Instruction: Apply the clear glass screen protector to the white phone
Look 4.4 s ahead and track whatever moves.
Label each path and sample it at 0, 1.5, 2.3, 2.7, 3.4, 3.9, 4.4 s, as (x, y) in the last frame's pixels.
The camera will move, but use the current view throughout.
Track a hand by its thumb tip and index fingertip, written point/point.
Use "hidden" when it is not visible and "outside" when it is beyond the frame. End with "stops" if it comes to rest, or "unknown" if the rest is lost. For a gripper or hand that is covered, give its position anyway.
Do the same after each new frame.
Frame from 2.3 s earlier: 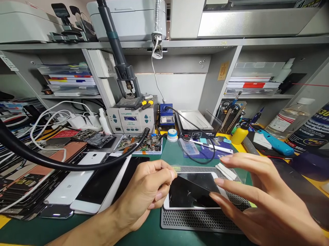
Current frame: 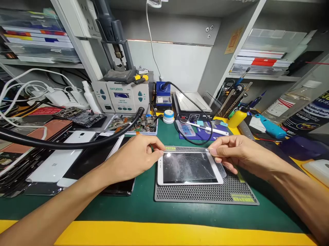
left hand: (165, 151)/(164, 155) (156, 150)/(155, 158) (162, 155)/(153, 164) stops
right hand: (209, 152)/(213, 156) (207, 155)/(211, 157) (206, 153)/(211, 157) (207, 154)/(211, 156) (208, 155)/(213, 159) (209, 157)/(213, 159) (211, 160)/(212, 158)

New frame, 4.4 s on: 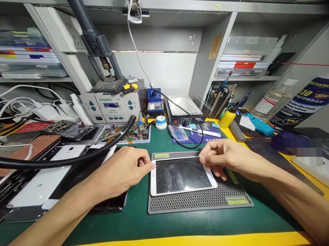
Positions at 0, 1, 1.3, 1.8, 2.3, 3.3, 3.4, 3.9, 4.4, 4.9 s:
right hand: (203, 164)/(204, 162) (200, 160)/(205, 162) (200, 158)/(205, 162) (201, 163)/(203, 161) (203, 162)/(202, 161) (201, 162)/(202, 161) (201, 162)/(203, 161) (202, 163)/(206, 161) stops

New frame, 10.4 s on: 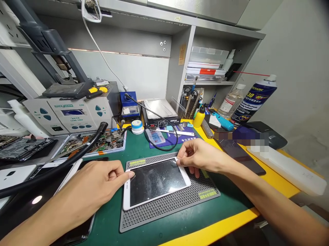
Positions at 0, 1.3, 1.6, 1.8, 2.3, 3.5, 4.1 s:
small white cleaning wipe: hidden (188, 154) (188, 154) (188, 154) (188, 155) (170, 155) (160, 144)
right hand: (177, 165)/(181, 163) (189, 134)/(203, 139) (198, 122)/(205, 132) (200, 119)/(199, 122) (184, 146)/(192, 149) (172, 146)/(172, 151) (164, 148)/(160, 145)

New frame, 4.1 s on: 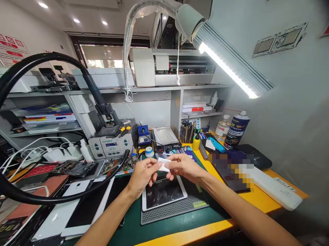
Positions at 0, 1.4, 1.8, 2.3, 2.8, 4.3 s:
small white cleaning wipe: (164, 165) (168, 171) (176, 168) (177, 180) (177, 181) (153, 190)
left hand: (163, 163)/(161, 166) (166, 169)/(168, 169) (161, 165)/(162, 164) (147, 181)/(150, 183) (141, 184)/(148, 184) (145, 183)/(146, 183)
right hand: (165, 167)/(164, 165) (166, 171)/(164, 170) (172, 169)/(173, 172) (176, 183)/(181, 180) (177, 183)/(181, 181) (154, 191)/(155, 192)

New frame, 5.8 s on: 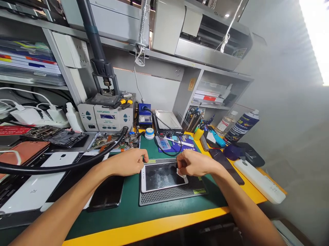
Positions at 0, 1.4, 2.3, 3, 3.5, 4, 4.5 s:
small white cleaning wipe: (181, 173) (175, 166) (176, 178) (150, 185) (154, 172) (181, 169) (181, 178)
right hand: (182, 174)/(183, 173) (173, 169)/(176, 166) (181, 180)/(179, 178) (155, 184)/(155, 184) (154, 175)/(155, 173) (182, 173)/(184, 170) (183, 180)/(183, 178)

